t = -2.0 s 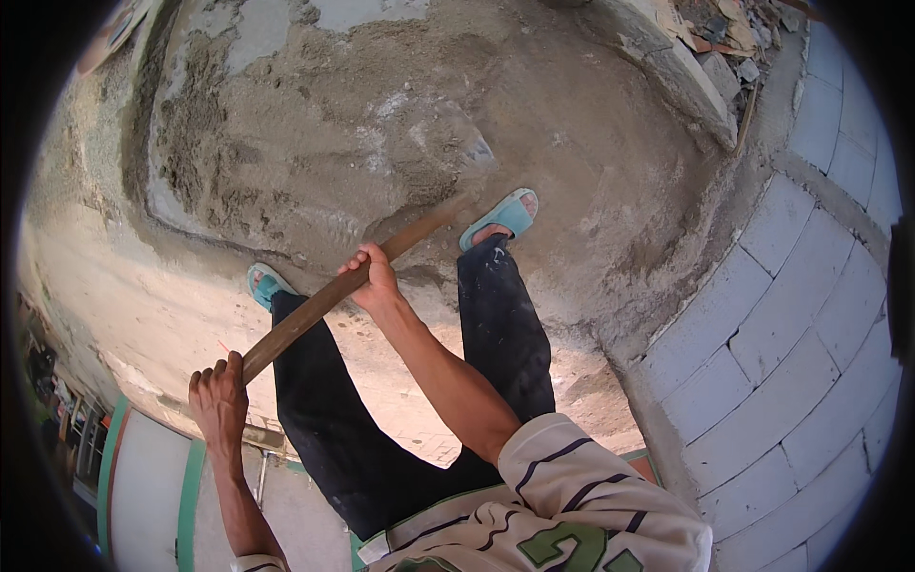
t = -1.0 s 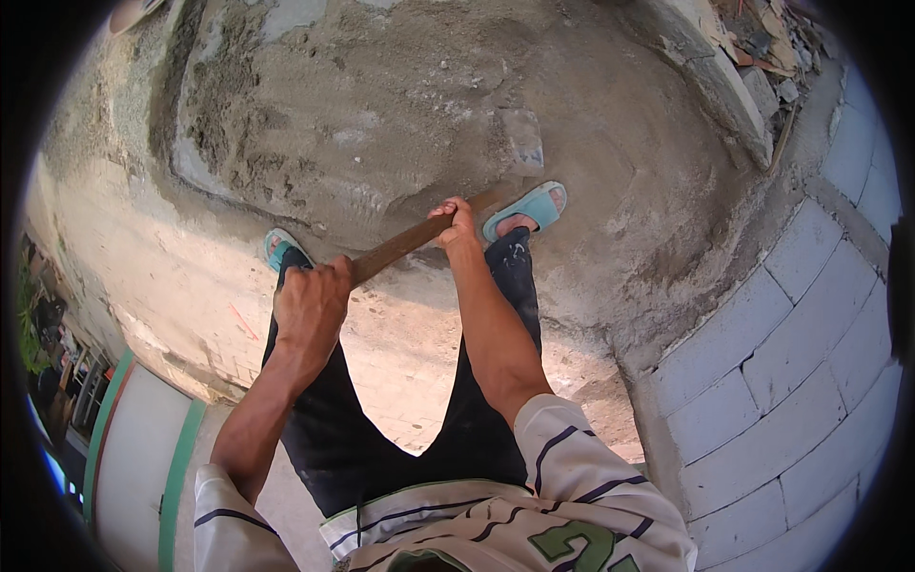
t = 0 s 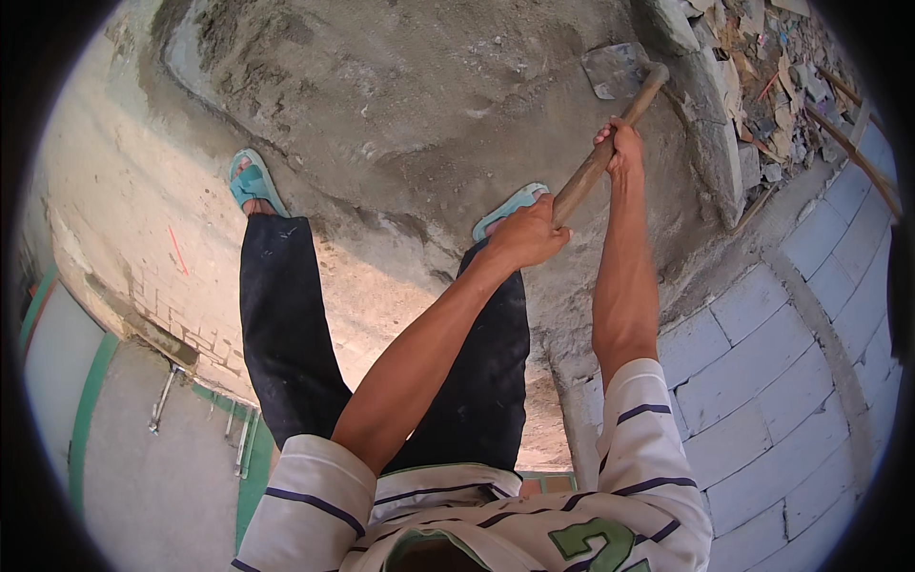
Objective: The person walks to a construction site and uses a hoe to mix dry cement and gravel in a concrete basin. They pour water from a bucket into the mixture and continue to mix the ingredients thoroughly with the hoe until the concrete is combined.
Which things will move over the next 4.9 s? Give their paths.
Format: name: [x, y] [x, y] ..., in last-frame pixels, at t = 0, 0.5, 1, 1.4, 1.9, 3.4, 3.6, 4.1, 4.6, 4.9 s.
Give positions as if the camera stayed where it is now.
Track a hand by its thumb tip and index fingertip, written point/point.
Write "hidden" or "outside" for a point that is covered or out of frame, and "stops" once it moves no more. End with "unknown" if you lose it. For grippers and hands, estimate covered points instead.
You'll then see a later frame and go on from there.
wooden-handled hoe: [608, 143] [517, 194] [442, 254] [411, 268] [383, 265] [257, 254] [281, 238] [457, 241] [408, 285] [357, 288]
left hand: [563, 233]/[549, 216] [452, 331]/[443, 312] [394, 384]/[382, 370] [361, 389]/[346, 372] [249, 399]/[241, 388] [145, 373]/[140, 362] [165, 311]/[167, 293] [371, 309]/[370, 293] [327, 365]/[322, 348] [236, 351]/[233, 338]
right hand: [607, 118]/[611, 121] [501, 190]/[505, 194] [428, 257]/[434, 259] [422, 230]/[424, 237] [374, 250]/[382, 252] [285, 228]/[288, 237] [338, 201]/[336, 210] [466, 228]/[464, 234] [396, 271]/[395, 276] [332, 265]/[335, 267]

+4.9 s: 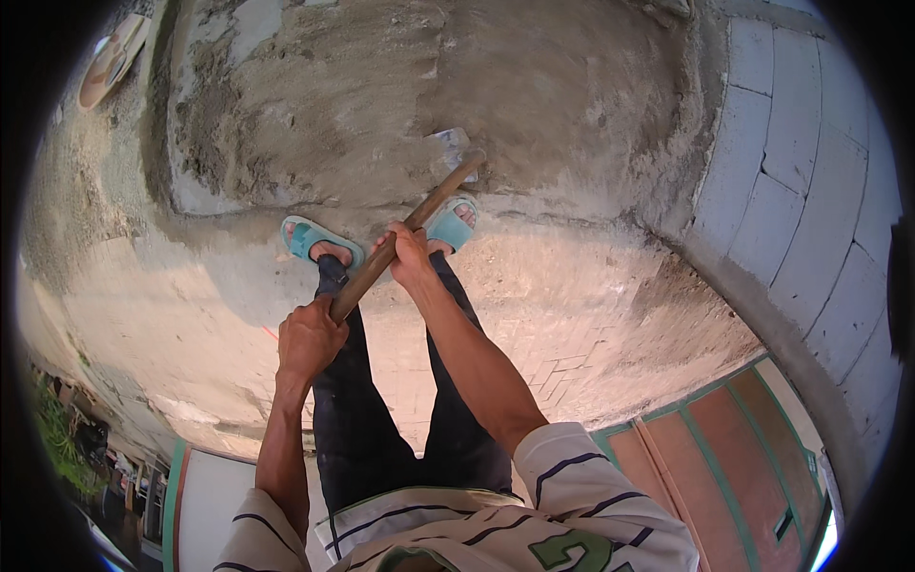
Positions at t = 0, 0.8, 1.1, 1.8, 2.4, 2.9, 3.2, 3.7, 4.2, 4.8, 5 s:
wooden-handled hoe: [415, 219] [526, 204] [436, 192] [255, 246] [299, 227] [169, 228] [132, 255] [136, 253] [139, 232] [205, 240] [247, 233]
left hand: [335, 321]/[329, 313] [474, 247]/[489, 215] [375, 229]/[395, 199] [180, 360]/[175, 328] [237, 347]/[233, 322] [125, 300]/[125, 287] [104, 338]/[103, 321] [111, 323]/[110, 307] [124, 333]/[120, 315] [164, 358]/[162, 333] [174, 329]/[174, 301]
right hand: [389, 221]/[394, 226] [520, 191]/[518, 193] [438, 180]/[437, 182] [270, 219]/[268, 236] [340, 187]/[341, 198] [206, 202]/[203, 208] [155, 238]/[155, 244] [165, 224]/[163, 230] [155, 224]/[154, 230] [216, 239]/[221, 245] [276, 215]/[275, 225]

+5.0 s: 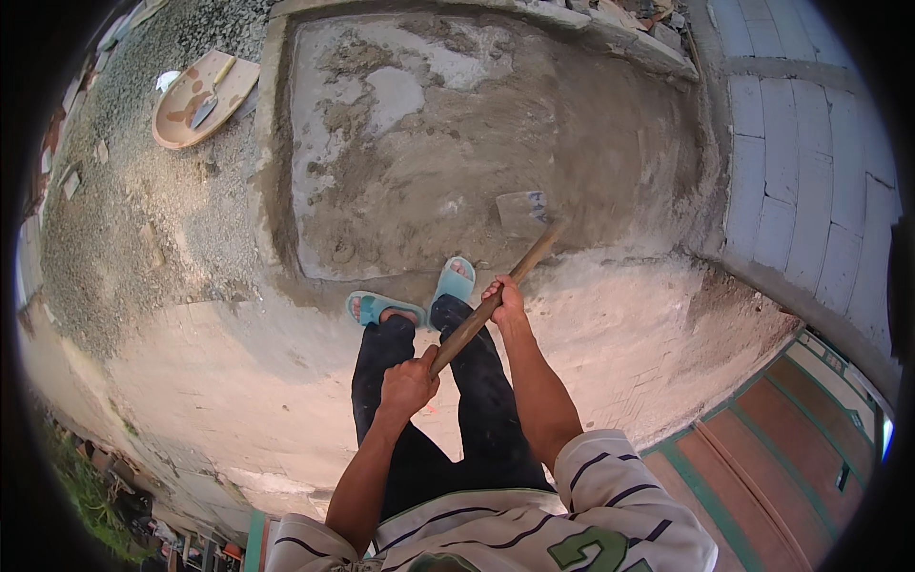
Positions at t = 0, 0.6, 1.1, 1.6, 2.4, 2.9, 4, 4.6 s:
wooden-handled hoe: [503, 286] [441, 219] [500, 264] [386, 168] [392, 122] [279, 82] [308, 142] [345, 183]
left hand: [435, 376]/[434, 350] [354, 277]/[365, 251] [440, 331]/[450, 301] [329, 126]/[337, 126] [325, 97]/[330, 96] [184, 134]/[198, 108] [256, 257]/[251, 229] [309, 333]/[306, 325]
right hand: [498, 274]/[500, 281] [417, 208]/[417, 212] [492, 244]/[493, 253] [396, 174]/[398, 179] [424, 130]/[424, 135] [289, 78]/[290, 83] [306, 155]/[308, 157] [332, 187]/[338, 192]

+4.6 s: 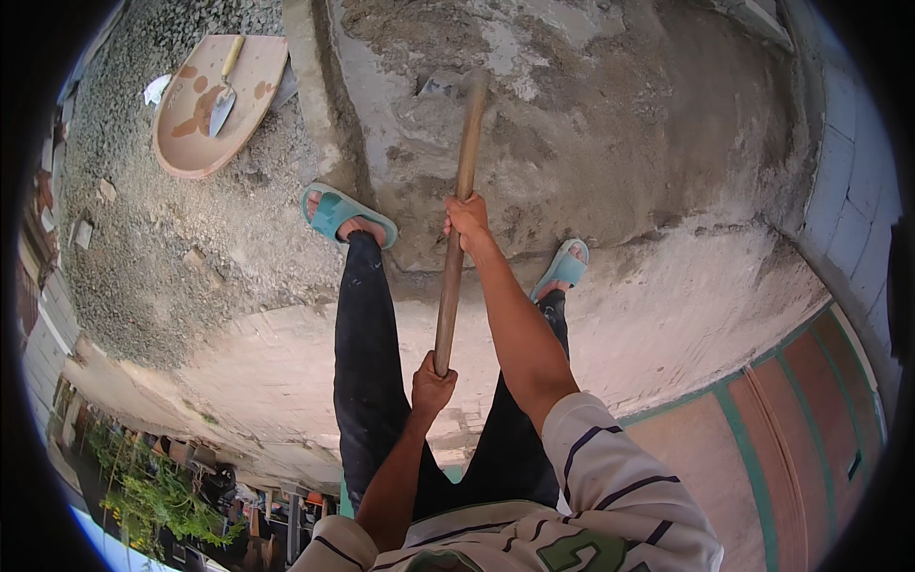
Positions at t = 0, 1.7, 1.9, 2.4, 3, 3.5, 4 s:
wooden-handled hoe: [463, 193] [507, 217] [513, 202] [513, 137] [500, 87] [537, 69] outside
left hand: [451, 372]/[445, 364] [457, 395]/[445, 388] [473, 379]/[458, 364] [354, 356]/[347, 318] [168, 388]/[173, 381] unknown
right hand: [446, 200]/[453, 202] [483, 220]/[494, 223] [487, 212]/[500, 216] [557, 255]/[560, 250] [510, 187]/[530, 186] [498, 128]/[519, 134] [520, 3]/[568, 18]

